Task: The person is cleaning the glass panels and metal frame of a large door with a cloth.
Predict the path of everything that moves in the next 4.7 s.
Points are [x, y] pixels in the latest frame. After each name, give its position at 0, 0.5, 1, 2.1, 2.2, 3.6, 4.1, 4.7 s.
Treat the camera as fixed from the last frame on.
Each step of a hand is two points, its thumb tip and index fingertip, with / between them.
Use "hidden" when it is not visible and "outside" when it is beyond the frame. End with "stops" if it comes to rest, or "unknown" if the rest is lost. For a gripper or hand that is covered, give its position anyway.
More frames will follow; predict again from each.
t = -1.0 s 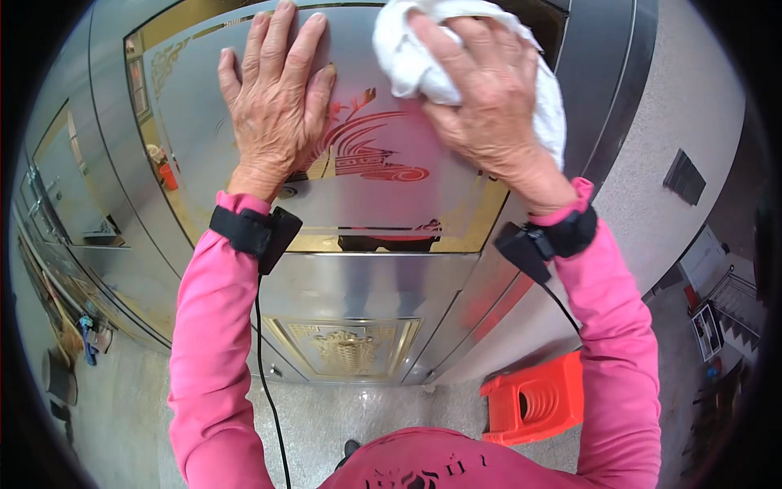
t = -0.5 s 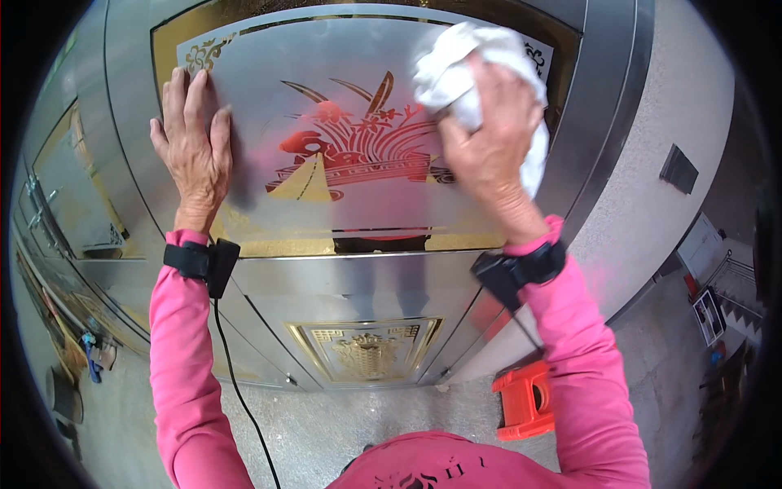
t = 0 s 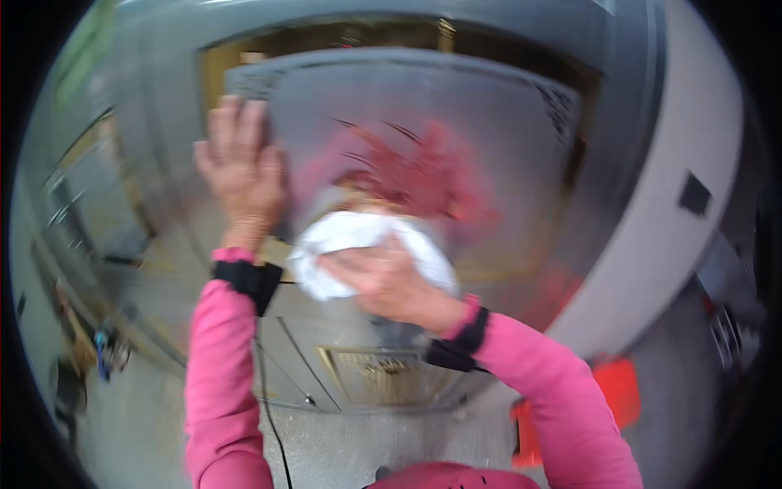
white cleaning cloth: [367, 253] [585, 118] [497, 114] [301, 56] [281, 64] [307, 289] [559, 305] [367, 317]
left hand: [274, 146]/[259, 102] [305, 147]/[281, 104] [189, 137]/[166, 103] unknown
right hand: [356, 278]/[330, 255] [579, 135]/[612, 113] [474, 111]/[502, 86] [284, 44]/[295, 15] [251, 59]/[256, 28] [293, 298]/[278, 272] [543, 303]/[561, 297] [351, 322]/[355, 303]

